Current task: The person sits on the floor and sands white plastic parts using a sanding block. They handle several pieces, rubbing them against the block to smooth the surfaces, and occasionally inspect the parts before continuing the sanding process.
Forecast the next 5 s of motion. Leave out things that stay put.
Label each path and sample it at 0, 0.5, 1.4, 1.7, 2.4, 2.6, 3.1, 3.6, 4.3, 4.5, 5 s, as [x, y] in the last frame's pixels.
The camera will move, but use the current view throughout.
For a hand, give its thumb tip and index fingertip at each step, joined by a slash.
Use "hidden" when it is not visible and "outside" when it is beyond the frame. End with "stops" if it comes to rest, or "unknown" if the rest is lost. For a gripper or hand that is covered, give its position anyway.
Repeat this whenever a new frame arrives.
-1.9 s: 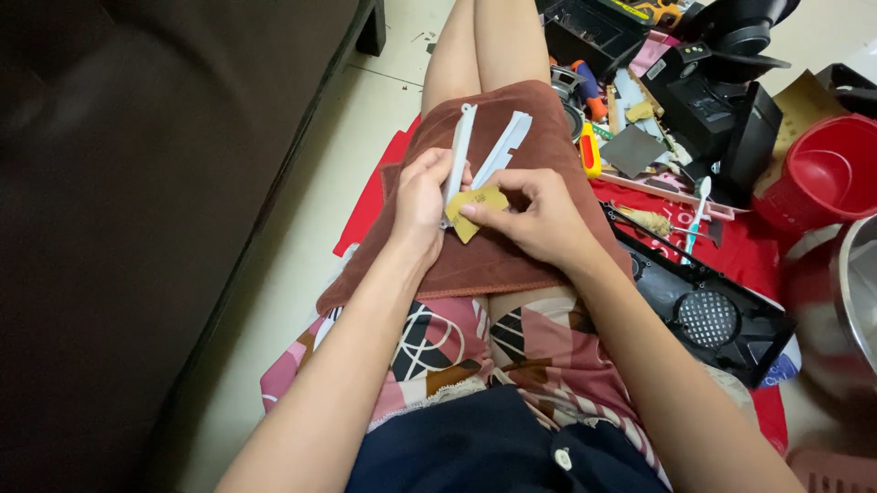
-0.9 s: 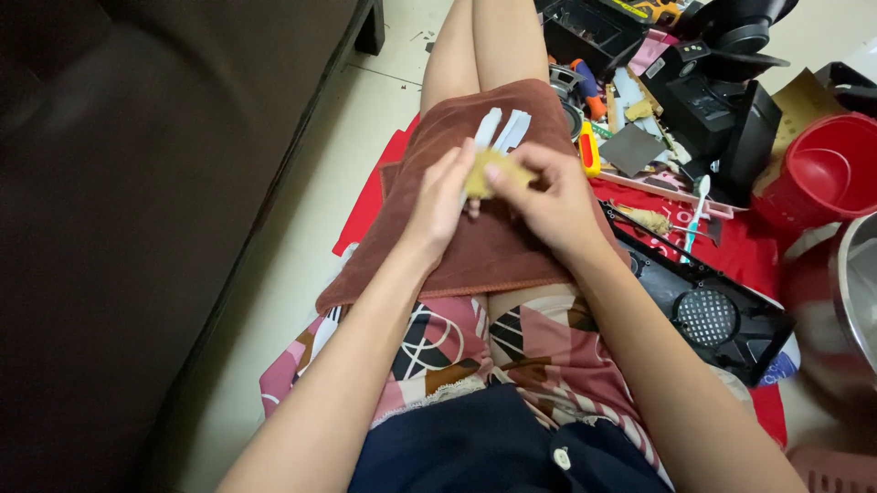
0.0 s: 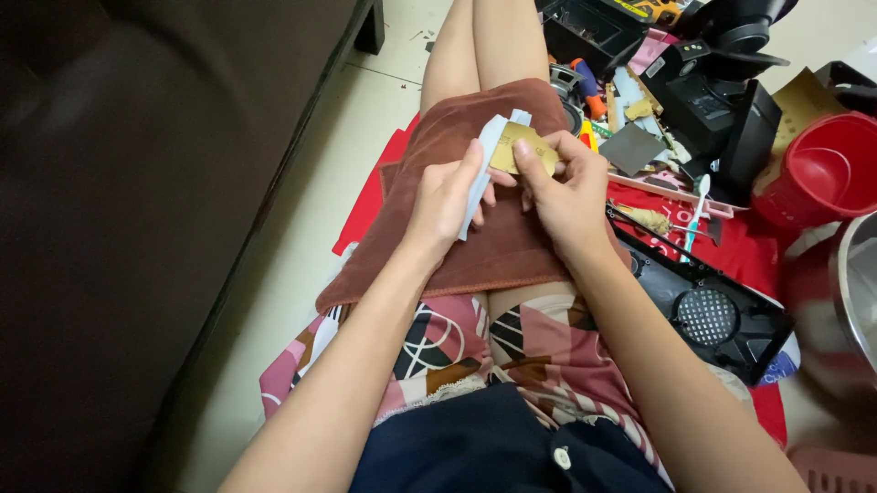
white plastic strip: [478, 178] [475, 177] [459, 159] [445, 159] [477, 182] [481, 183] [477, 183] [464, 170] [463, 168] [480, 162] [483, 182]
yellow-backed sandpaper piece: [521, 151] [504, 172] [478, 189] [473, 208] [501, 163] [512, 156] [504, 163] [482, 186] [478, 209] [488, 192] [511, 161]
left hand: [477, 140]/[503, 183] [471, 143]/[491, 191] [442, 134]/[473, 174] [421, 131]/[462, 159] [476, 143]/[489, 180] [482, 145]/[493, 181] [475, 148]/[489, 182] [455, 139]/[476, 172] [450, 138]/[474, 165] [467, 146]/[481, 176] [480, 151]/[491, 187]
right hand: [520, 148]/[521, 159] [486, 168]/[496, 175] [480, 174]/[493, 215] [471, 199]/[495, 231] [509, 148]/[502, 190] [524, 143]/[512, 185] [512, 150]/[503, 189] [481, 178]/[488, 216] [470, 203]/[491, 236] [476, 186]/[488, 220] [515, 148]/[506, 190]

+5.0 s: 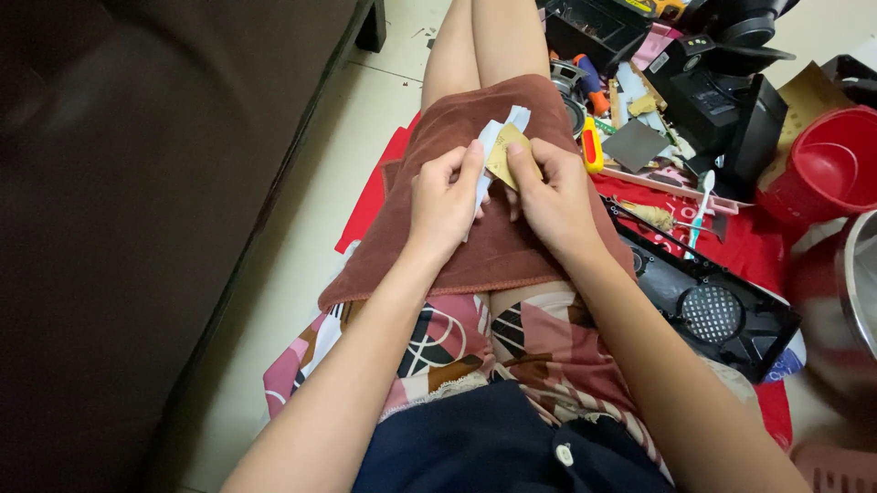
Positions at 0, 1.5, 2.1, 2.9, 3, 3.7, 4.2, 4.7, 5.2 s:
white plastic strip: [481, 178] [399, 55] [405, 56] [406, 49] [410, 50] [426, 104] [456, 105] [469, 118] [464, 123]
yellow-backed sandpaper piece: [508, 156] [472, 184] [466, 188] [479, 171] [478, 172] [518, 134] [495, 147] [484, 163] [476, 176]
left hand: [477, 146]/[489, 183] [435, 78]/[392, 71] [440, 86]/[394, 76] [442, 62]/[403, 70] [444, 60]/[407, 72] [451, 92]/[442, 94] [465, 80]/[469, 84] [475, 92]/[481, 95] [471, 97]/[468, 102]
right hand: [513, 143]/[504, 185] [476, 183]/[486, 196] [469, 188]/[481, 199] [481, 170]/[491, 189] [481, 172]/[493, 189] [515, 145]/[514, 156] [499, 155]/[493, 160] [486, 165]/[481, 174] [484, 177]/[481, 186]

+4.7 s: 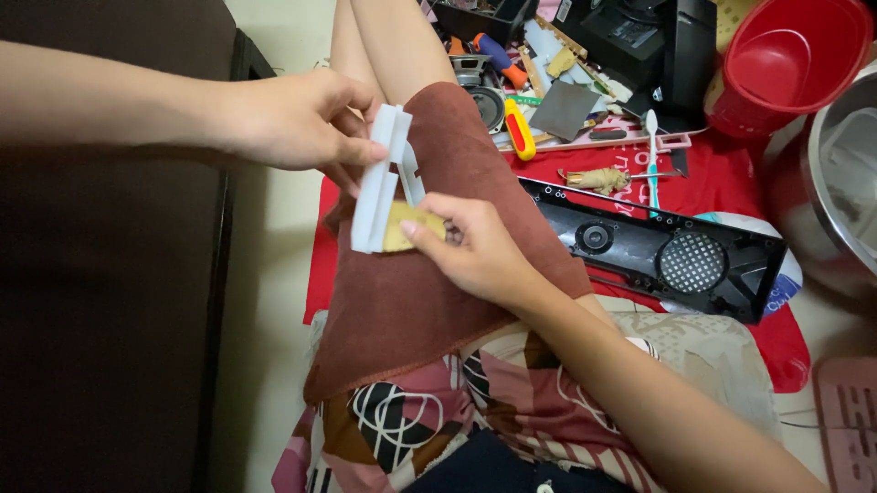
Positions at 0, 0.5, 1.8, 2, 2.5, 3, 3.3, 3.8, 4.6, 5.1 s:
white plastic strip: [378, 181] [381, 177] [440, 176] [435, 174] [443, 182] [455, 189] [444, 181] [430, 172] [359, 147] [384, 158]
yellow-backed sandpaper piece: [410, 227] [409, 239] [460, 175] [453, 201] [462, 170] [492, 152] [477, 158] [445, 184] [406, 157] [405, 189]
left hand: [372, 155]/[383, 151] [376, 150]/[378, 153] [431, 159]/[437, 146] [421, 157]/[429, 147] [433, 157]/[445, 152] [456, 163]/[468, 171] [431, 156]/[449, 160] [416, 154]/[431, 153] [367, 153]/[381, 144] [377, 160]/[388, 154]
right hand: [412, 231]/[412, 238] [416, 239]/[418, 245] [452, 166]/[457, 175] [441, 199]/[445, 203] [460, 165]/[459, 167] [496, 136]/[497, 140] [476, 147]/[474, 150] [431, 190]/[434, 172] [404, 149]/[421, 152] [393, 184]/[403, 202]

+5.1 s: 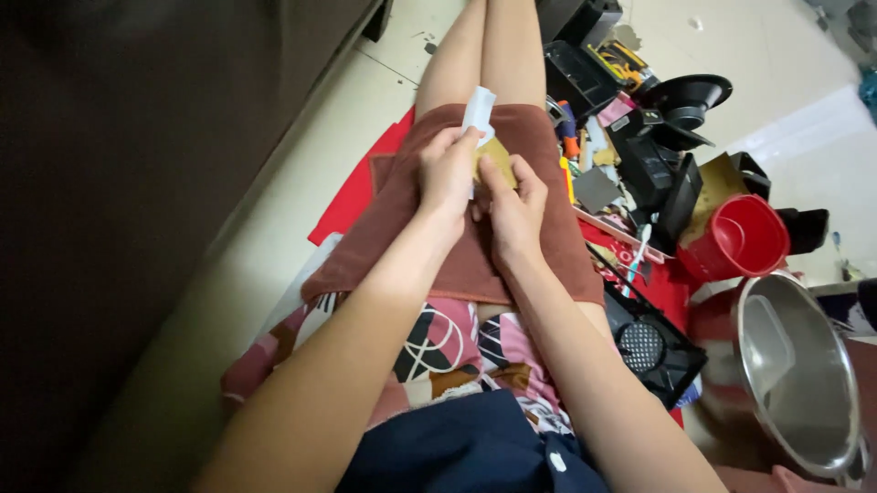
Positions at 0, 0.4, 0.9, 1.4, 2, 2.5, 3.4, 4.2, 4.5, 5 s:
white plastic strip: [477, 134] [488, 146] [488, 130] [491, 113] [496, 120] [487, 119] [509, 135] [518, 136] [524, 157] [508, 136]
yellow-backed sandpaper piece: [495, 164] [508, 167] [487, 166] [495, 160] [498, 157] [482, 161] [493, 169] [494, 181] [559, 156] [491, 177]
left hand: [474, 131]/[479, 134] [484, 129]/[488, 135] [486, 124]/[491, 130] [490, 115]/[478, 127] [488, 122]/[482, 133] [480, 106]/[473, 120] [505, 125]/[494, 133] [517, 124]/[503, 132] [533, 151]/[520, 151] [507, 124]/[499, 130]
right hand: [487, 155]/[486, 173] [513, 153]/[494, 176] [483, 153]/[471, 189] [482, 154]/[472, 188] [488, 151]/[469, 185] [467, 162]/[456, 193] [488, 160]/[478, 197] [511, 158]/[499, 185] [573, 146]/[559, 162] [480, 178]/[486, 195]

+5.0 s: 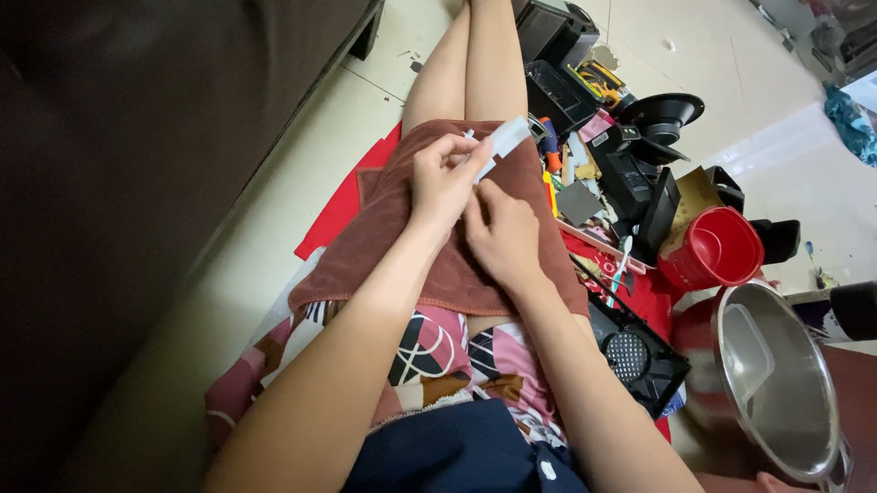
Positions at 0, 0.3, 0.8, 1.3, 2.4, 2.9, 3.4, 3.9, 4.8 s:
white plastic strip: [492, 153] [493, 153] [502, 166] [502, 169] [491, 149] [502, 167] [499, 171] [502, 175] [462, 143]
yellow-backed sandpaper piece: [477, 193] [475, 196] [511, 183] [509, 188] [479, 201] [525, 175] [522, 171] [531, 172] [477, 192]
left hand: [491, 142]/[483, 148] [492, 144]/[484, 147] [507, 155]/[496, 161] [504, 160]/[492, 164] [492, 140]/[484, 146] [508, 161]/[495, 164] [508, 156]/[492, 161] [509, 163]/[495, 168] [451, 126]/[454, 138]
right hand: [466, 194]/[472, 210] [464, 197]/[472, 215] [522, 170]/[512, 185] [514, 171]/[506, 193] [461, 193]/[466, 212] [544, 168]/[515, 191] [542, 163]/[522, 193] [556, 161]/[534, 184] [482, 198]/[470, 212]

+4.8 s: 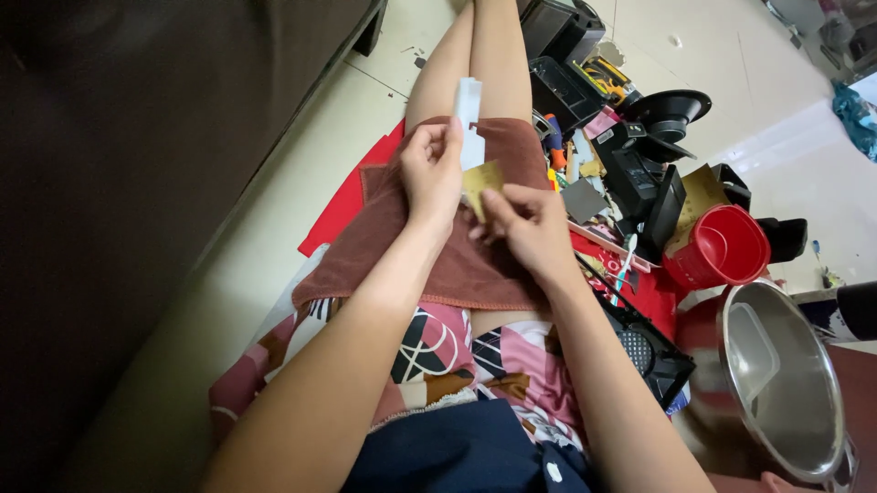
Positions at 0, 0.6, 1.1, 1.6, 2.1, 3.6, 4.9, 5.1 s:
white plastic strip: [467, 137] [492, 152] [476, 143] [493, 150] [503, 154] stops
yellow-backed sandpaper piece: [482, 186] [507, 183] [501, 181] [497, 187] [501, 187] [538, 165] [520, 169] [530, 164]
left hand: [456, 119]/[460, 132] [490, 133]/[478, 143] [477, 131]/[466, 127] [493, 139]/[487, 135] [499, 150]/[496, 143] stops
right hand: [487, 192]/[475, 207] [509, 189]/[512, 162] [495, 190]/[505, 159] [486, 193]/[488, 192] [502, 181]/[493, 185] [550, 165]/[540, 170] [523, 172]/[512, 175] [537, 168]/[525, 169]

